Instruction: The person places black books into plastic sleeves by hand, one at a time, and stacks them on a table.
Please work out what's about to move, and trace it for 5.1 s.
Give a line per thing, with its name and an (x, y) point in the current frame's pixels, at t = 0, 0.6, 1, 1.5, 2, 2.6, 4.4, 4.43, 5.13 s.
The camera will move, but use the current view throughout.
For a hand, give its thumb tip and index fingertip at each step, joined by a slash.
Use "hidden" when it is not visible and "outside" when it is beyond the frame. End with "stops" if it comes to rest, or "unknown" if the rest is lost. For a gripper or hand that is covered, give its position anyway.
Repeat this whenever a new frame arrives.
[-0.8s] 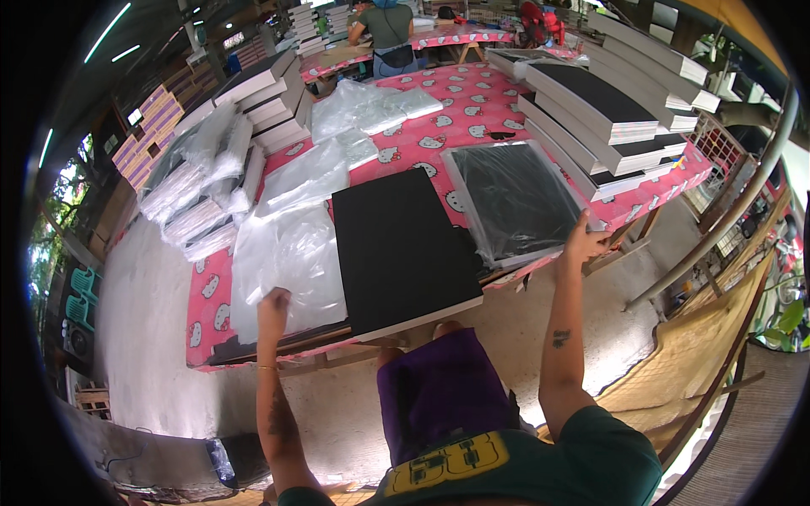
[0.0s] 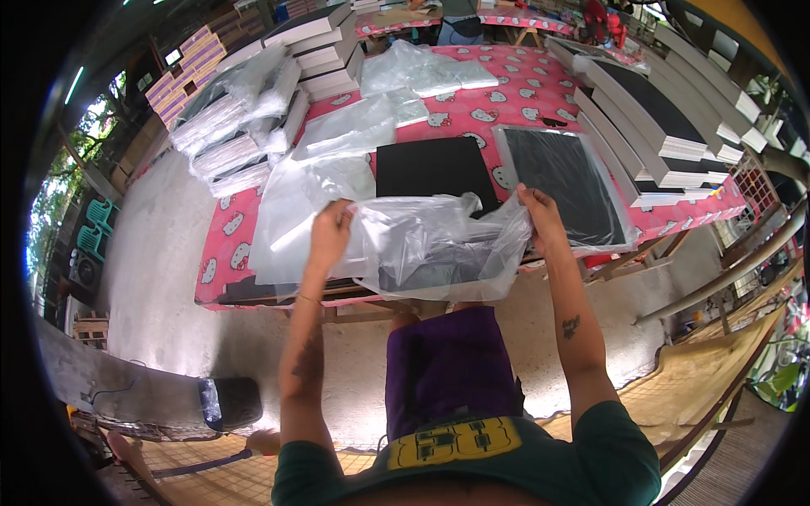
clear plastic sleeve: (433, 243) (453, 231) (476, 231) (479, 233) (489, 238) (450, 278) (433, 215) (426, 181) (429, 119)
thin black book with white back: (434, 196) (434, 196) (434, 196) (434, 196) (434, 196) (461, 208) (431, 221) (425, 186) (428, 125)
left hand: (350, 210)/(351, 204) (384, 206)/(380, 191) (449, 207)/(450, 213) (375, 254)/(386, 243) (393, 238)/(399, 220) (355, 258)/(365, 253) (256, 230)/(276, 193) (260, 205)/(277, 171) (373, 166)/(371, 161)
right hand: (520, 187)/(514, 193) (518, 202)/(524, 199) (479, 226)/(481, 210) (521, 218)/(498, 204) (528, 210)/(541, 207) (522, 300)/(503, 293) (612, 192)/(574, 157) (597, 163)/(563, 135) (488, 163)/(486, 156)

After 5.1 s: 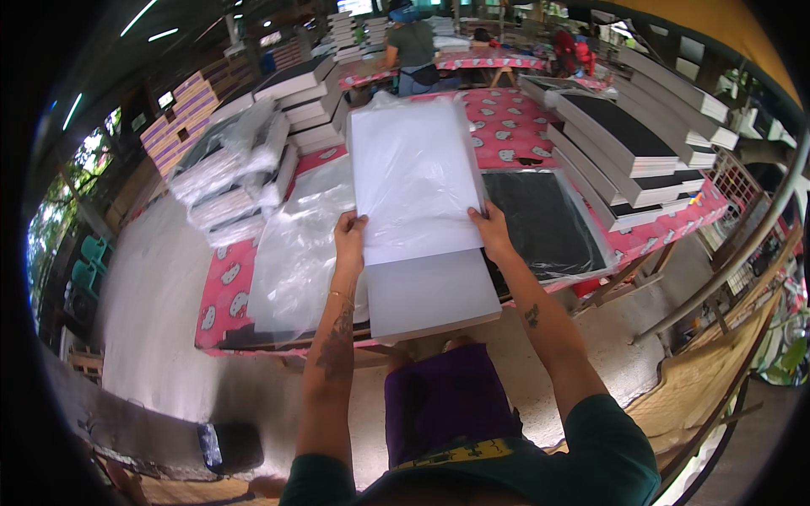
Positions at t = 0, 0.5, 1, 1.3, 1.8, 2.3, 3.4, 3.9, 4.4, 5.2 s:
clear plastic sleeve: (415, 175) (503, 166) (540, 216) (529, 223) stops
thin black book with white back: (415, 180) (503, 169) (538, 216) (527, 224) stops
clear plastic sleeve: (308, 259) (308, 259) (308, 259) (304, 279) (396, 285) (391, 283) (390, 272) (365, 262) (350, 237) (381, 292)
left hand: (367, 219)/(365, 215) (474, 226)/(476, 232) (304, 297)/(294, 283) (304, 279)/(303, 285) (388, 270)/(381, 267) (381, 251)/(372, 242) (354, 249)/(365, 250) (398, 260)/(388, 247) (299, 217)/(306, 208) (412, 254)/(408, 255)
right hand: (472, 210)/(470, 204) (546, 204)/(556, 202) (574, 235)/(582, 243) (557, 243)/(565, 241) (450, 251)/(447, 249) (454, 255)/(445, 253) (450, 220)/(450, 232) (436, 249)/(427, 247) (449, 266)/(444, 260) (434, 290)/(430, 277)

